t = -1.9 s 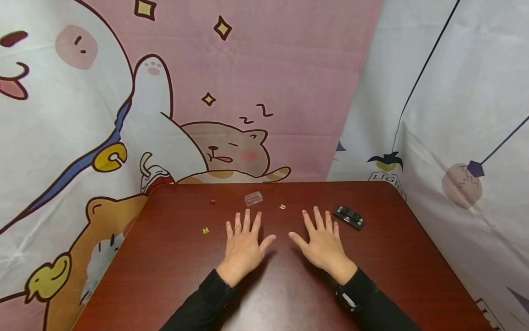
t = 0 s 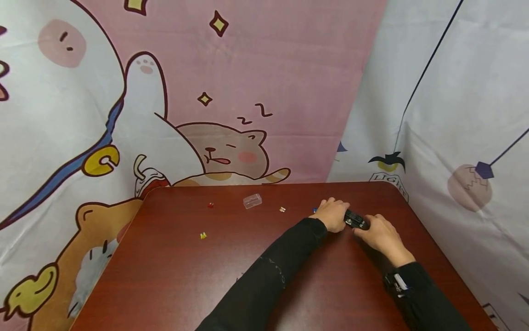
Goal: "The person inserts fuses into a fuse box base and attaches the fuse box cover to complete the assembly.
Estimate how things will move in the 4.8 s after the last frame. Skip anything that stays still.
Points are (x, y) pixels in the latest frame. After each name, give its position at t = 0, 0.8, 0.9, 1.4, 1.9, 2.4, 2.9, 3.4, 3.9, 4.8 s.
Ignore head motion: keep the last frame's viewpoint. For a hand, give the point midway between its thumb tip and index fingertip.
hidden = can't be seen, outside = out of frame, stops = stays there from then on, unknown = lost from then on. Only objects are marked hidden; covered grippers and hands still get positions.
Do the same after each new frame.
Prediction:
black fuse box base: (356, 220) (355, 222) (354, 223) (332, 223) (291, 225) (278, 235) stops
left hand: (348, 216) (346, 221) (344, 222) (320, 224) (280, 228) (267, 239) stops
right hand: (362, 227) (363, 229) (362, 229) (341, 229) (300, 229) (286, 239) (285, 239) (294, 237) (317, 211) (315, 210)

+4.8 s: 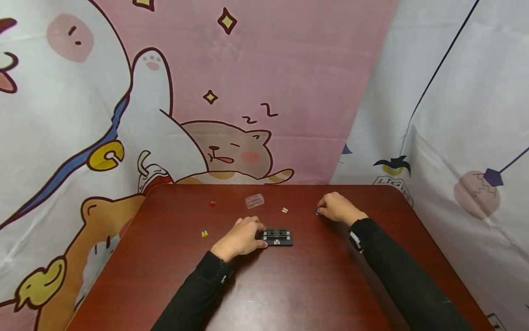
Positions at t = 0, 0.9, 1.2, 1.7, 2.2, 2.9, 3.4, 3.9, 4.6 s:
blue blade fuse: (317, 212) (317, 212) (316, 213) (316, 212) (309, 209) (288, 214) (283, 226) stops
right hand: (318, 212) (318, 212) (316, 213) (317, 213) (311, 210) (288, 217) (282, 228) stops

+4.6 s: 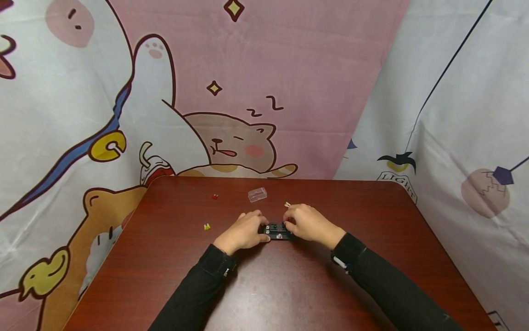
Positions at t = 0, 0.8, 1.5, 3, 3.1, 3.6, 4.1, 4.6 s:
right hand: (283, 226) (283, 226) (283, 226) (283, 227) (284, 227) (290, 211) (291, 204) (286, 205)

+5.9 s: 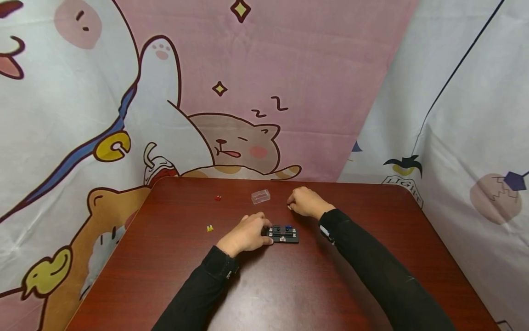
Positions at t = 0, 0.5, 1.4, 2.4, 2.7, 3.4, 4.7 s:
orange blade fuse: (289, 207) (290, 207) (296, 207) (293, 220) (290, 227) stops
right hand: (287, 207) (289, 208) (296, 207) (292, 223) (289, 228) (287, 233) (288, 235)

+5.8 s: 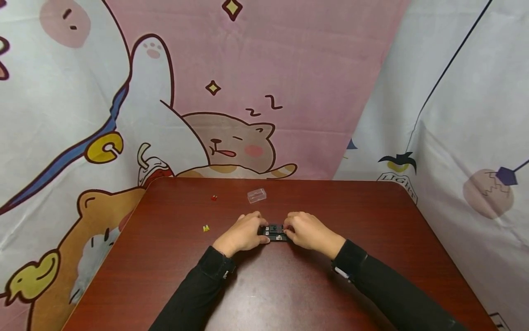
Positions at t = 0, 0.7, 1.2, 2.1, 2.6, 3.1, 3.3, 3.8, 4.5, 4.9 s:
left hand: (268, 236) (268, 236) (268, 236) (268, 236) (266, 235) (231, 213) (216, 205) (203, 230) (204, 233) (203, 229)

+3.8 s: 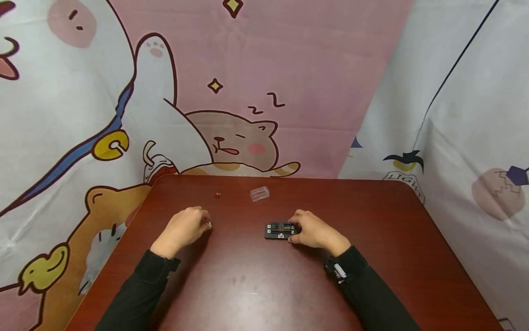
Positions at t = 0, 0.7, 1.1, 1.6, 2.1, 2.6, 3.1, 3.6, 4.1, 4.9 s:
yellow blade fuse: (209, 225) hidden hidden hidden (242, 215) (264, 213) (274, 217) (274, 220) stops
left hand: (206, 227) (206, 230) (205, 226) (220, 220) (238, 217) (260, 215) (270, 218) (271, 221) stops

